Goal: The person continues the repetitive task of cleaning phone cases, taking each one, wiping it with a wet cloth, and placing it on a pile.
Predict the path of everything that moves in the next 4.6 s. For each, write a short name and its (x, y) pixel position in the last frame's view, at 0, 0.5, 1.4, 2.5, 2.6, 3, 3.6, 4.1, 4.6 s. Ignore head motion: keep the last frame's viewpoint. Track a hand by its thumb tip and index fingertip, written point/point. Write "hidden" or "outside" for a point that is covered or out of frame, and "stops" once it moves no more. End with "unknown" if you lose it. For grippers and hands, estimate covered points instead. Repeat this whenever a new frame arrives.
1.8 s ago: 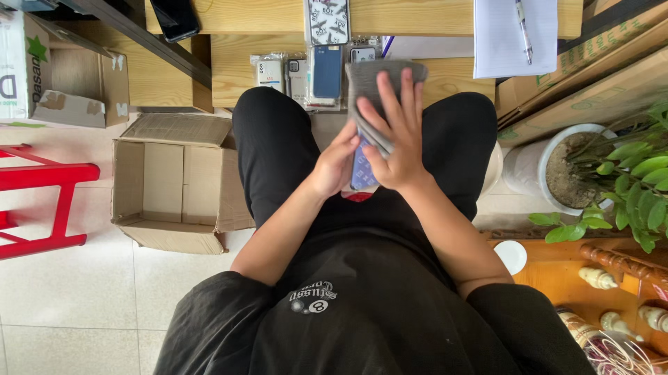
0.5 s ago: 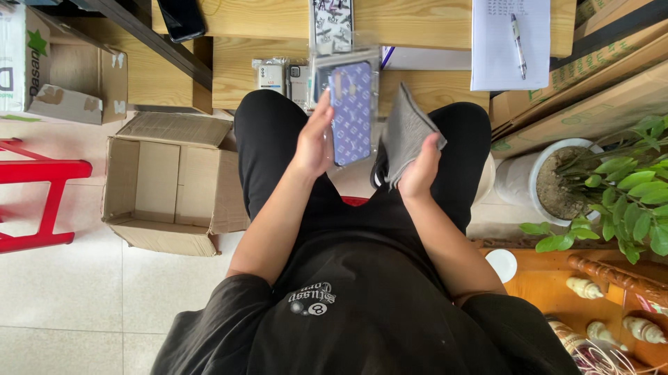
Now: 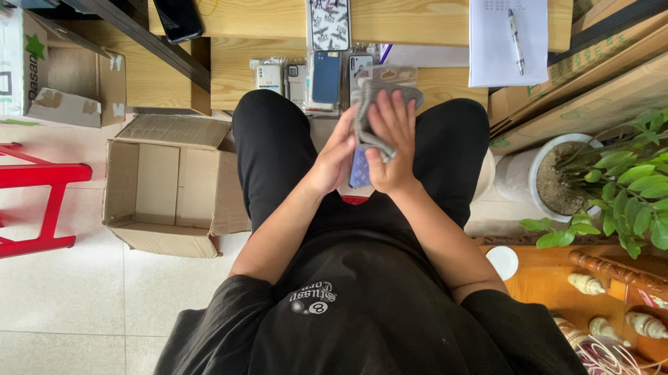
purple patterned phone case in clear bag: (372, 138) (367, 153) (358, 166) (360, 183) (358, 183) (358, 178) (354, 189) (338, 164) (346, 149)
grey cleaning cloth: (382, 115) (371, 132) (421, 136) (378, 136) (378, 136) (406, 131) (374, 139) (409, 133) (400, 131)
left hand: (356, 144)/(363, 108) (371, 153)/(383, 144) (359, 163)/(350, 101) (346, 197)/(360, 120) (364, 200)/(363, 119) (361, 177)/(358, 118) (360, 183)/(355, 123) (320, 138)/(319, 104) (329, 129)/(327, 98)
right hand: (369, 156)/(370, 109) (353, 178)/(341, 135) (433, 153)/(418, 113) (362, 180)/(357, 136) (374, 168)/(372, 127) (430, 144)/(420, 138) (373, 165)/(366, 128) (437, 148)/(429, 136) (408, 160)/(397, 109)

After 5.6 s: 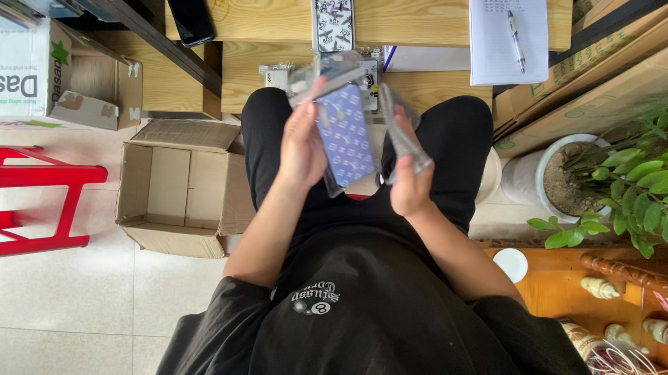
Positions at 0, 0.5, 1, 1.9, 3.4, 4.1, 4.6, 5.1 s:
purple patterned phone case in clear bag: (341, 129) (356, 123) (323, 100) (359, 124) (360, 141) (313, 95) (330, 104) (318, 102)
grey cleaning cloth: (402, 133) (360, 144) (358, 171) (357, 149) (360, 139) (358, 171) (399, 156) (381, 159)
left hand: (315, 111)/(321, 86) (320, 121)/(346, 89) (294, 87)/(308, 69) (317, 118)/(350, 84) (310, 113)/(360, 96) (268, 83)/(288, 66) (335, 129)/(330, 116) (328, 125)/(319, 116)
right hand: (409, 161)/(398, 121) (334, 190)/(324, 152) (351, 209)/(338, 183) (346, 201)/(326, 167) (343, 179)/(330, 143) (357, 208)/(341, 194) (424, 147)/(403, 136) (392, 148)/(377, 137)

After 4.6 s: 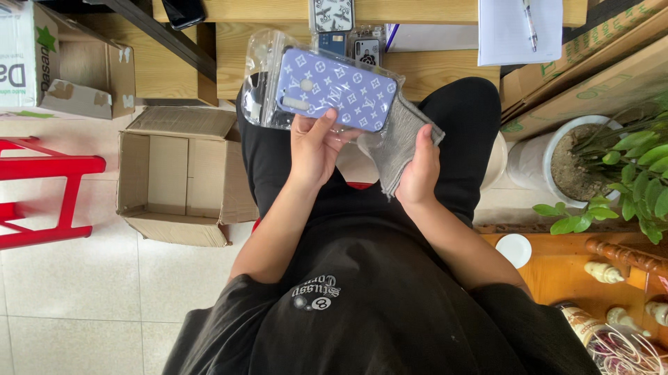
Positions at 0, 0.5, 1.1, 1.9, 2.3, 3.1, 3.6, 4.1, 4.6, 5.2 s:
purple patterned phone case in clear bag: (328, 90) (314, 89) (313, 93) (320, 98) (350, 111) (333, 125) (337, 123) (368, 149) (335, 108) (321, 109)
grey cleaning cloth: (401, 144) (382, 148) (380, 148) (358, 139) (355, 144) (415, 103) (371, 131) (416, 94) (334, 158) (373, 159)
left hand: (333, 116)/(327, 103) (325, 113)/(315, 104) (323, 119)/(312, 112) (315, 106)/(308, 75) (317, 127)/(350, 104) (337, 133)/(347, 108) (323, 130)/(339, 107) (357, 161)/(368, 128) (301, 98)/(352, 101) (288, 97)/(338, 79)
right hand: (427, 134)/(405, 122) (393, 137)/(378, 125) (382, 140)/(369, 127) (336, 168)/(338, 154) (334, 205)/(317, 156) (435, 115)/(424, 99) (360, 168)/(361, 122) (426, 101)/(407, 72) (329, 219)/(306, 187) (383, 193)/(367, 172)

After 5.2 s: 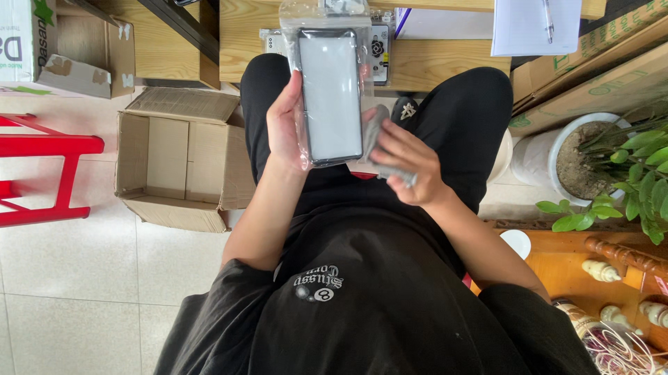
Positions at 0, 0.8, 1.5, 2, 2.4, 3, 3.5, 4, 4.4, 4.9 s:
purple patterned phone case in clear bag: (330, 91) (374, 117) (376, 131) (372, 134) (370, 134) (377, 144) (366, 162) (365, 160) (365, 155) (361, 144)
grey cleaning cloth: (381, 146) (375, 115) (373, 118) (416, 105) (367, 120) (416, 95) (378, 113) (378, 120) (389, 110) (418, 106)
left hand: (297, 76)/(349, 60) (325, 103)/(376, 91) (376, 150)/(386, 138) (368, 142)/(379, 103) (373, 146)/(381, 106) (374, 158)/(381, 99) (363, 161)/(369, 118) (350, 183)/(367, 134) (375, 162)/(372, 99) (359, 151)/(369, 92)
right hand: (390, 181)/(374, 159) (352, 171)/(345, 114) (356, 182)/(335, 130) (426, 101)/(416, 90) (359, 173)/(346, 122) (418, 91)/(406, 76) (366, 163)/(348, 124) (353, 171)/(342, 124) (388, 128)/(386, 92) (418, 131)/(421, 88)

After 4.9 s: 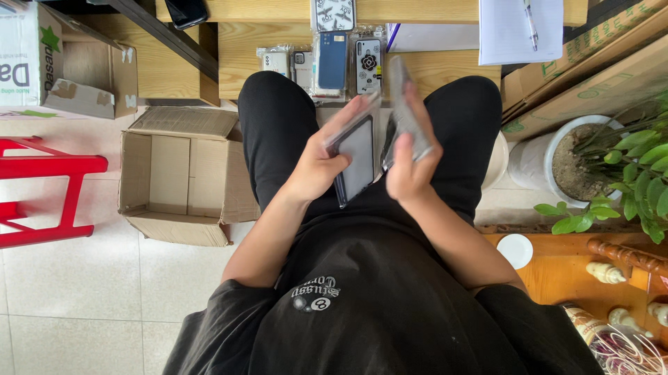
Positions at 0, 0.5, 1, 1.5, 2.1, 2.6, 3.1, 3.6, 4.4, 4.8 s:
purple patterned phone case in clear bag: (354, 153) (357, 167) (350, 152) (335, 127) (325, 92) (358, 130) (354, 101) (323, 80) (361, 105) (334, 74)
grey cleaning cloth: (406, 115) (378, 115) (405, 115) (368, 123) (386, 146) (387, 89) (358, 135) (351, 151) (364, 105) (354, 141)
left hand: (353, 159)/(359, 103) (360, 170)/(379, 128) (343, 140)/(348, 98) (321, 104)/(315, 72) (317, 121)/(341, 63) (366, 143)/(348, 88) (318, 116)/(323, 72) (307, 87)/(316, 61) (333, 122)/(362, 112) (320, 98)/(323, 63)
right hand: (408, 138)/(408, 97) (369, 145)/(362, 108) (432, 125)/(417, 120) (361, 157)/(364, 119) (378, 145)/(382, 125) (362, 142)/(363, 96) (341, 190)/(325, 149) (350, 195)/(328, 173) (343, 159)/(333, 109) (345, 194)/(326, 158)

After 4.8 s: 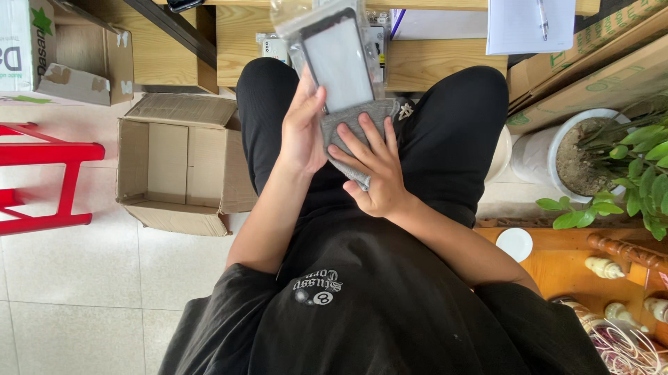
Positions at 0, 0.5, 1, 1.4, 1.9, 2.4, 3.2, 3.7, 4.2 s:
purple patterned phone case in clear bag: (338, 65) (326, 64) (319, 68) (337, 92) (326, 62) (340, 97) (370, 146) (372, 141) (360, 108)
grey cleaning cloth: (358, 135) (395, 140) (380, 145) (417, 86) (369, 131) (398, 122) (381, 102) (428, 81) (387, 119)
left hand: (324, 90)/(327, 53) (334, 111)/(329, 77) (347, 117)/(332, 102) (369, 136)/(352, 122) (326, 113)/(331, 87) (331, 115)/(344, 104) (376, 173)/(375, 118) (357, 171)/(357, 115) (357, 138)/(343, 91)
right hand: (348, 189)/(329, 152) (416, 137)/(394, 115) (383, 151)/(375, 122) (422, 109)/(410, 82) (346, 184)/(339, 139) (412, 123)/(399, 100) (355, 147)/(357, 98) (447, 90)/(436, 65) (375, 152)/(380, 106)

